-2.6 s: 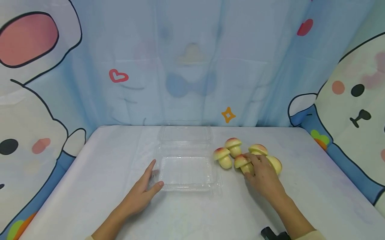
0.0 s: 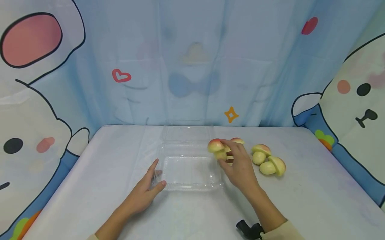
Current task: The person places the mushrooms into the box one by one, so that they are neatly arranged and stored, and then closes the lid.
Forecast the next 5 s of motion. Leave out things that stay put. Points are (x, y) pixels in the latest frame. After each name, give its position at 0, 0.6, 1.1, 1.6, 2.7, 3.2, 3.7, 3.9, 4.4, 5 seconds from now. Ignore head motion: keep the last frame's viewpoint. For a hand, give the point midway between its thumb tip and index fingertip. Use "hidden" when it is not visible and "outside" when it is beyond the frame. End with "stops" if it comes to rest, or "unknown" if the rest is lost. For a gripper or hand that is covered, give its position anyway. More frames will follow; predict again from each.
yellow mushroom with red-tinted cap: (218, 149) (200, 150) (189, 150) (179, 153) (171, 159) stops
right hand: (230, 149) (213, 150) (201, 150) (191, 151) (184, 156) (185, 155) (188, 152) (189, 151) (198, 148) (214, 145)

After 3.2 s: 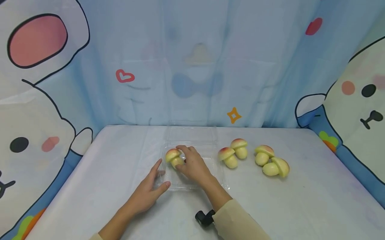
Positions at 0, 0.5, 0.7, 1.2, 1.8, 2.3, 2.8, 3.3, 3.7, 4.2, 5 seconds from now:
yellow mushroom with red-tinted cap: (229, 157) (229, 157) (229, 157) (229, 157) (229, 157) (229, 157) (229, 157) (227, 156) (228, 156) (230, 154) (233, 147)
right hand: (187, 155) (191, 152) (192, 151) (201, 148) (217, 146) (233, 143) (240, 149) (239, 153) (239, 153) (241, 150) (245, 145)

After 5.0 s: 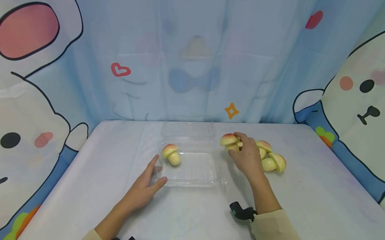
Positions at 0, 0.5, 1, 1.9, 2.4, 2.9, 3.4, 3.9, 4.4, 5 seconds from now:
yellow mushroom with red-tinted cap: (230, 143) (225, 141) (216, 139) (198, 144) (193, 148) (191, 150) (189, 154) stops
right hand: (242, 141) (237, 139) (228, 138) (210, 142) (205, 146) (202, 148) (201, 151) (201, 150) (202, 148) (207, 143)

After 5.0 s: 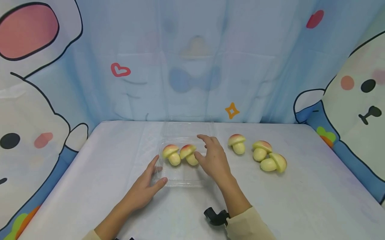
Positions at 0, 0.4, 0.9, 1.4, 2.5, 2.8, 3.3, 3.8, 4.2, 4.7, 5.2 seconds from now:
yellow mushroom with red-tinted cap: (237, 144) (237, 144) (237, 144) (237, 144) (237, 144) (236, 144) (237, 143) (238, 142) (237, 140) (231, 135) (226, 133)
right hand: (208, 143) (214, 140) (228, 135) (238, 134) (243, 139) (244, 140) (248, 143) (248, 141) (247, 138) (243, 134) (238, 132)

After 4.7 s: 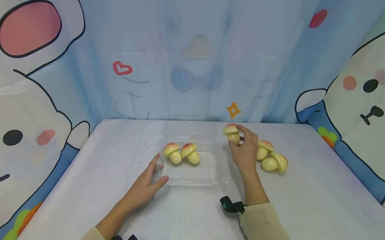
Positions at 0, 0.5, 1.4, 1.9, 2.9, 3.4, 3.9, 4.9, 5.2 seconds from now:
yellow mushroom with red-tinted cap: (232, 134) (227, 132) (221, 134) (216, 139) (208, 145) (207, 147) (205, 151) stops
right hand: (244, 133) (239, 131) (233, 133) (227, 137) (218, 144) (217, 146) (216, 150) stops

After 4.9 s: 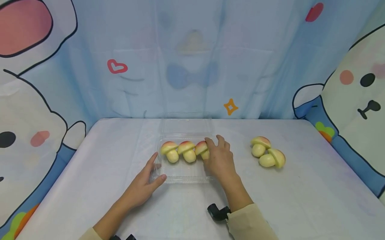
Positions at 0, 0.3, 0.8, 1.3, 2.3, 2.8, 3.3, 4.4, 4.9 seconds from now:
right hand: (216, 148) (216, 147) (218, 143) (224, 139) (248, 133) (255, 136) (265, 139) (280, 151) (282, 151)

